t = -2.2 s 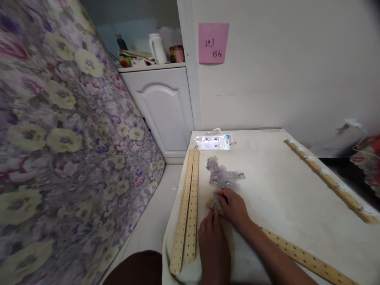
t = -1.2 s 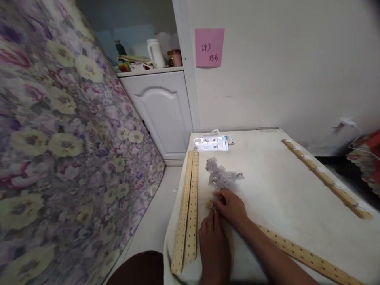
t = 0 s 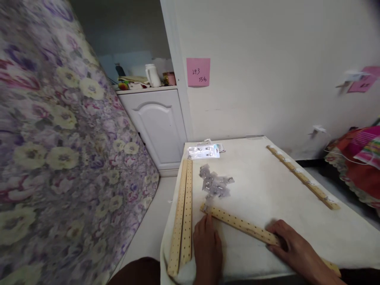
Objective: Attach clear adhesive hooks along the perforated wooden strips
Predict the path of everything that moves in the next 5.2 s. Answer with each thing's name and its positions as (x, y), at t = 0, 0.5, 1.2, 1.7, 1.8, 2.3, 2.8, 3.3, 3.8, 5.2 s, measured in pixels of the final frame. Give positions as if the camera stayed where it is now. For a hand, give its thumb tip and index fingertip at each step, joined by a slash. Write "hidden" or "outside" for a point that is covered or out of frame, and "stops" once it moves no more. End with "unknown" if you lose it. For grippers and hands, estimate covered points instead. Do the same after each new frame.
perforated wooden strip: (260, 234) (251, 242) (245, 241) (235, 233) (235, 233) (235, 233) (235, 233) (235, 233) (239, 237) (230, 231)
right hand: (272, 245)/(268, 234) (269, 260)/(268, 253) (257, 243)/(259, 243) (225, 192)/(222, 185) (220, 195)/(214, 187) (220, 189)/(217, 190) (212, 197)/(207, 196) (223, 188)/(219, 185) (261, 257)/(256, 240) (242, 221)/(239, 218)

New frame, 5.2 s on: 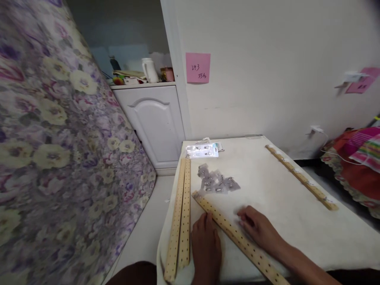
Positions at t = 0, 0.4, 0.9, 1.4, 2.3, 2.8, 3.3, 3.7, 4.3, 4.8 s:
clear adhesive hook: hidden (222, 189) (220, 190) (209, 200) (207, 205) stops
right hand: (242, 223)/(238, 219) (225, 193)/(222, 187) (226, 192)/(223, 188) (212, 196)/(210, 199) (211, 200)/(207, 200) stops

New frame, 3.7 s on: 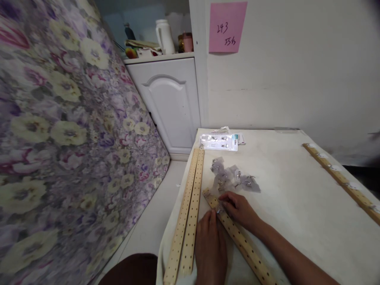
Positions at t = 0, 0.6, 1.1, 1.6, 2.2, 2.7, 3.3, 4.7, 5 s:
left hand: (216, 231)/(215, 211) (217, 232)/(215, 212) (217, 232)/(216, 213) (218, 233)/(216, 213) (219, 232)/(216, 214) (218, 232)/(217, 214) (217, 234)/(215, 214) (226, 248)/(228, 234) (226, 247)/(228, 234)
right hand: (226, 203)/(220, 201) (226, 204)/(220, 202) (227, 204)/(221, 202) (227, 204)/(220, 202) (225, 203)/(220, 202) (220, 207)/(220, 202) (223, 205)/(220, 198) (273, 187)/(268, 188) (273, 187)/(266, 186)

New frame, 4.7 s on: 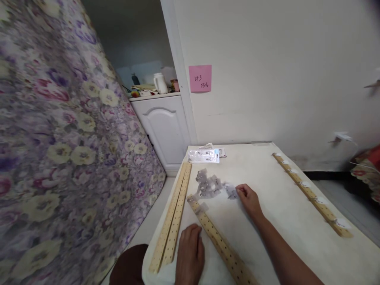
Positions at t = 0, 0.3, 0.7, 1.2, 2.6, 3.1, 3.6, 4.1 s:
clear adhesive hook: (232, 193) (233, 194) (233, 194) (234, 189) (218, 228) (217, 231) (214, 230) (210, 223)
left hand: (200, 239)/(203, 230) (200, 239)/(203, 230) (200, 239)/(203, 230) (201, 238)/(204, 229) (217, 228)/(216, 220) (213, 230)/(215, 227) (212, 236)/(210, 229) (202, 232)/(202, 225)
right hand: (238, 189)/(236, 191) (239, 189)/(236, 190) (237, 194)/(235, 193) (240, 189)/(239, 188) (222, 228)/(222, 229) (220, 225)/(221, 225) (219, 228)/(219, 225) (215, 222)/(211, 218)

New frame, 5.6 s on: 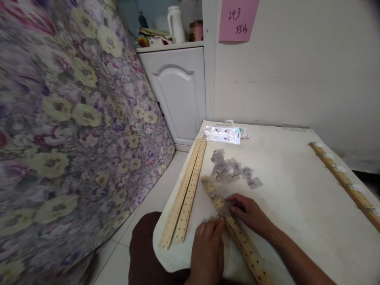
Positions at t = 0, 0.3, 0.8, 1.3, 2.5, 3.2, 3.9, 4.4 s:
clear adhesive hook: (255, 183) (255, 183) (255, 183) (255, 183) (255, 183) (253, 183) (255, 184) (240, 216)
left hand: (217, 240)/(225, 221) (215, 240)/(224, 221) (216, 241)/(224, 221) (216, 240)/(224, 222) (216, 240)/(226, 224) (215, 241)/(224, 226) (218, 239)/(226, 228) (221, 248)/(232, 235)
right hand: (234, 209)/(226, 202) (233, 209)/(226, 202) (234, 209)/(226, 202) (234, 209)/(226, 202) (227, 209)/(226, 204) (256, 192)/(253, 188) (262, 187)/(263, 182) (249, 221)/(245, 214)

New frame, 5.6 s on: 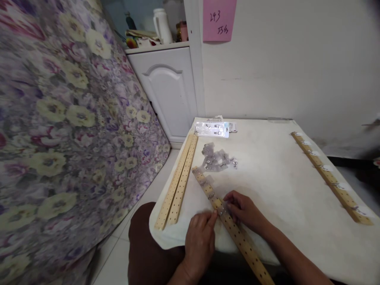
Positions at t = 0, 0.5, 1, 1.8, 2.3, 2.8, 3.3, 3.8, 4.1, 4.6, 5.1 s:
clear adhesive hook: (233, 163) (233, 163) (233, 163) (233, 163) (233, 163) (233, 163) (233, 163) (233, 163) (234, 162) (241, 168) (248, 205)
left hand: (210, 228)/(219, 213) (209, 229)/(218, 212) (209, 229)/(219, 213) (209, 228)/(219, 213) (209, 228)/(219, 213) (210, 227)/(220, 213) (209, 229)/(219, 215) (207, 229)/(218, 218) (209, 227)/(217, 219) (208, 227)/(218, 220) (218, 235)/(221, 223)
right hand: (228, 206)/(226, 203) (230, 206)/(226, 203) (230, 206)/(226, 204) (231, 206)/(226, 204) (229, 206)/(226, 204) (227, 207)/(226, 205) (227, 206)/(225, 201) (241, 178)/(239, 177) (234, 165)/(235, 158) (243, 168)/(241, 166) (251, 205)/(249, 198)

